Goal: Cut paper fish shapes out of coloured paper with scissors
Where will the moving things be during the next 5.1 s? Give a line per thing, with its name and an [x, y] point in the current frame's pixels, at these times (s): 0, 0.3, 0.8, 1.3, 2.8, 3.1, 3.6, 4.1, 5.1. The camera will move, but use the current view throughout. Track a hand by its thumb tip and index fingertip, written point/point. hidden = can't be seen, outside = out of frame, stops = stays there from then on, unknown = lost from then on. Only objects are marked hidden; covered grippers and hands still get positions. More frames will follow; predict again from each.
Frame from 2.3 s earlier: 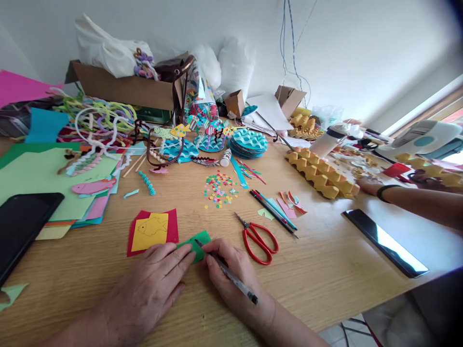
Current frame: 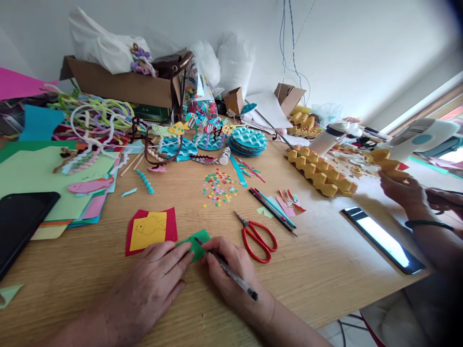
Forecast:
clear pen with black tip: [226, 268] [227, 269] [228, 268] [236, 268] [235, 283] stops
left hand: [180, 271]/[195, 255] [181, 272]/[196, 256] [181, 272]/[195, 255] [181, 273]/[196, 256] [178, 269]/[191, 264] stops
right hand: [210, 256]/[201, 253] [209, 258]/[202, 254] [211, 256]/[203, 253] [217, 253]/[209, 250] [213, 271]/[208, 273] [213, 272]/[207, 274] [216, 271]/[210, 272] [219, 268]/[214, 270] [215, 273]/[210, 273]

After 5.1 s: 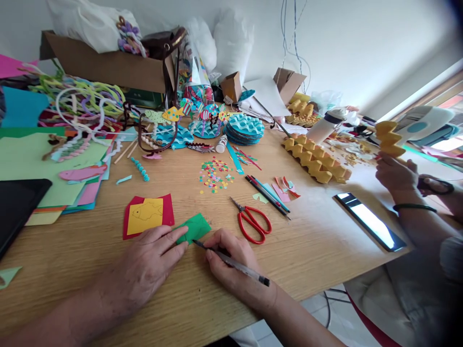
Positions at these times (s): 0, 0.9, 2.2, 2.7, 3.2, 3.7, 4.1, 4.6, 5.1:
clear pen with black tip: [231, 262] [233, 260] [234, 260] [235, 259] [234, 261] [234, 260] [235, 258] [236, 258] [243, 256]
right hand: [211, 253]/[206, 253] [212, 253]/[208, 254] [213, 251]/[209, 252] [214, 251]/[210, 252] [215, 251]/[210, 252] [215, 250]/[211, 251] [215, 249]/[211, 250] [216, 249]/[212, 252] [221, 248]/[217, 249]

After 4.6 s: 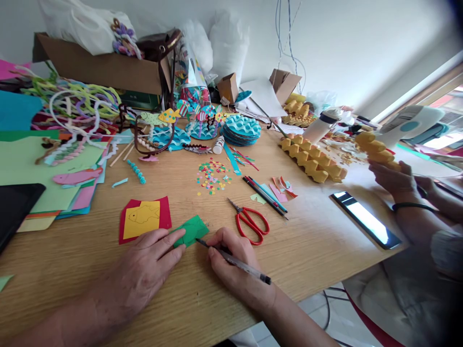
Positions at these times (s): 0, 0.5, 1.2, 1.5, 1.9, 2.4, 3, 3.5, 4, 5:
small green paper: [190, 230] [190, 230] [192, 231] [190, 233] [191, 232] [187, 236] [187, 236] [187, 236] [186, 236] [173, 196]
clear pen with black tip: [234, 260] [241, 258] [254, 209] [257, 197] [261, 206] stops
red-handled scissors: [247, 220] [247, 220] [247, 220] [247, 220] [246, 221] [243, 219] [219, 212] [192, 217] [193, 216] [205, 197]
left hand: [170, 254]/[185, 250] [169, 255]/[185, 250] [170, 251]/[187, 250] [166, 252]/[187, 251] [162, 250]/[185, 249] [165, 246]/[178, 244] [156, 237]/[171, 238] [173, 257]/[183, 234] [174, 249]/[181, 230] [178, 200]/[180, 196]
right hand: [214, 251]/[210, 254] [218, 250]/[215, 251] [263, 208]/[249, 204] [260, 198]/[249, 190] [250, 203]/[248, 208] [254, 222]/[248, 224] [220, 211]/[218, 214] [201, 224]/[192, 218] [201, 224]/[193, 218] [184, 211]/[196, 203]

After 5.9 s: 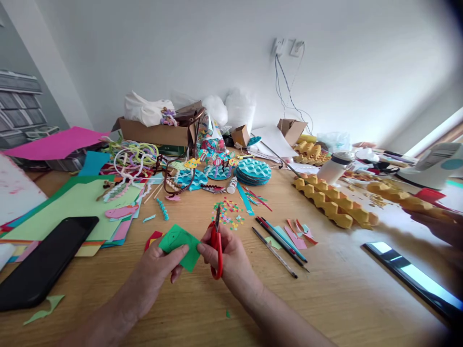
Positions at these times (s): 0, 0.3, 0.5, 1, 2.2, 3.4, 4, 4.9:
small green paper: [181, 246] [184, 242] [185, 240] [183, 232] [160, 224] [156, 227] stops
red-handled scissors: [216, 244] [221, 242] [220, 241] [218, 245] [205, 272] stops
left hand: [192, 245]/[182, 258] [198, 250]/[190, 261] [200, 246]/[194, 253] [193, 246]/[189, 257] [179, 235]/[178, 237] [179, 238]/[178, 236] stops
right hand: [190, 250]/[206, 243] [198, 244]/[209, 240] [198, 245]/[209, 239] [196, 244]/[206, 242] [185, 271]/[203, 285] [184, 270]/[204, 284] [182, 270]/[200, 285] [183, 271]/[200, 286]

